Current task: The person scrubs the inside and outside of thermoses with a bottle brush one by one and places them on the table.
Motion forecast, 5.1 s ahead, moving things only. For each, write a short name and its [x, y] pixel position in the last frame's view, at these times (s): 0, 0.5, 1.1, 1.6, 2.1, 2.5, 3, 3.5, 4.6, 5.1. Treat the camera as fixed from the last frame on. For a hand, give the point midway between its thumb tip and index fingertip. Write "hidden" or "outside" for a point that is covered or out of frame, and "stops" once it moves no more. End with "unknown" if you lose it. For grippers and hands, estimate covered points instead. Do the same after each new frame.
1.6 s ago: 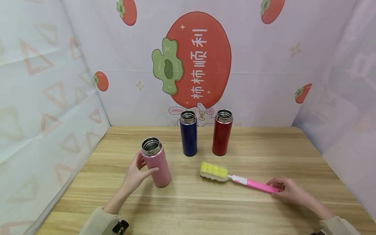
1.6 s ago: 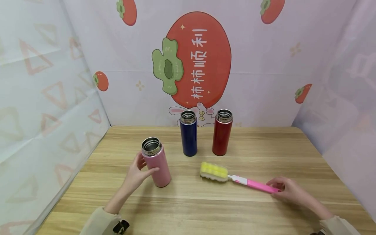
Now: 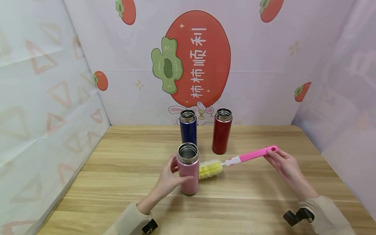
pink thermos: [189, 170] [195, 172] [201, 168] stops
bottle brush with pink handle and yellow sponge: [236, 160] [236, 156] [251, 128] [257, 116] [246, 109] [235, 102] [213, 99] [204, 104] hidden [206, 147]
left hand: [188, 167] [195, 168] [200, 164] stops
right hand: [271, 151] [259, 144] [282, 120] [294, 103] unknown

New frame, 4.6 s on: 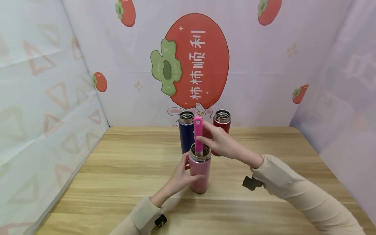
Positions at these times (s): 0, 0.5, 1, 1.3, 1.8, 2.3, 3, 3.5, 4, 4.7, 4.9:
pink thermos: [200, 169] [197, 169] [193, 166] [191, 171] [182, 177] [178, 178] [178, 177] [182, 176] [183, 176] [182, 178] [181, 179]
bottle brush with pink handle and yellow sponge: hidden [205, 148] [209, 154] [213, 159] [228, 158] [235, 155] [222, 158] [210, 163] [211, 163] [224, 160] [229, 159]
left hand: [199, 164] [197, 164] [194, 170] [193, 174] [189, 177] [185, 177] [186, 176] [190, 176] [191, 175] [190, 178] [189, 179]

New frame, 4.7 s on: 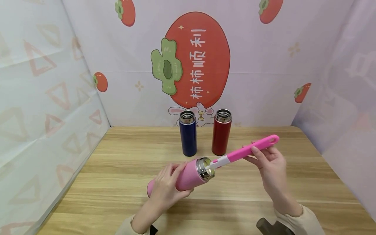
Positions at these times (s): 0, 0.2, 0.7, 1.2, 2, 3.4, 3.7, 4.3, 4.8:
bottle brush with pink handle and yellow sponge: [225, 160] [229, 159] [237, 156] [233, 155] [216, 161] [232, 157] [238, 156] [234, 155] [219, 162]
right hand: [253, 146] [259, 145] [267, 143] [262, 142] [238, 156] [262, 144] [268, 143] [263, 142] [242, 154]

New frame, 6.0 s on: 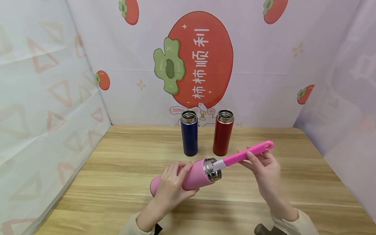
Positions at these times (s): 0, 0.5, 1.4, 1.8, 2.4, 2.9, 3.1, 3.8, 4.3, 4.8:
pink thermos: [186, 178] [184, 178] [179, 179] [177, 179] [176, 179] [174, 179] [175, 179] [170, 180] [176, 180] [176, 179]
bottle brush with pink handle and yellow sponge: [223, 163] [232, 160] [240, 158] [243, 157] [249, 157] [256, 156] [258, 155] [265, 147] [257, 142] [252, 148]
left hand: [196, 178] [193, 178] [188, 180] [186, 180] [184, 180] [184, 180] [183, 180] [179, 180] [184, 181] [185, 178]
right hand: [252, 153] [261, 148] [273, 146] [275, 146] [283, 145] [290, 145] [292, 145] [302, 138] [293, 134] [291, 136]

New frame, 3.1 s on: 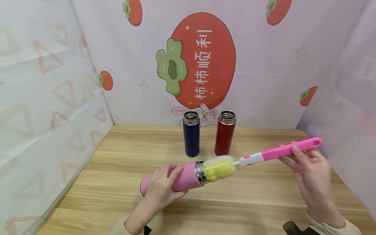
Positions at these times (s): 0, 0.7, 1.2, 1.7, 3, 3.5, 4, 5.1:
pink thermos: [176, 179] [172, 180] [177, 180] [178, 179] [174, 177] [175, 180] [182, 174] [185, 184]
bottle brush with pink handle and yellow sponge: [260, 157] [267, 148] [259, 143] [254, 149] [263, 157] [264, 149] [266, 149] [255, 155]
left hand: [185, 180] [181, 180] [186, 181] [186, 179] [182, 177] [183, 180] [183, 178] [180, 163]
right hand: [295, 146] [304, 140] [295, 136] [293, 138] [297, 144] [299, 139] [300, 138] [287, 138]

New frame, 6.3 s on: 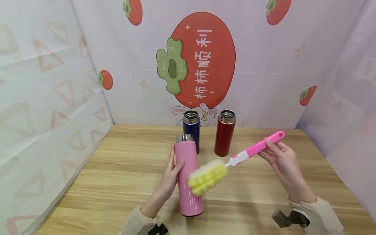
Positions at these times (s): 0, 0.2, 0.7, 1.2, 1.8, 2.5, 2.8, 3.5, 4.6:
pink thermos: [189, 176] [188, 174] [189, 177] [189, 184] [186, 187] [187, 184] [187, 182] [187, 177] [187, 182]
bottle brush with pink handle and yellow sponge: [238, 159] [235, 168] [235, 164] [242, 142] [244, 136] [248, 134] [243, 139] [233, 166] [239, 147]
left hand: [178, 152] [178, 151] [180, 152] [182, 157] [182, 159] [184, 164] [182, 160] [180, 156] [181, 161]
right hand: [268, 142] [263, 147] [263, 144] [274, 130] [278, 126] [282, 126] [275, 129] [260, 144] [269, 131]

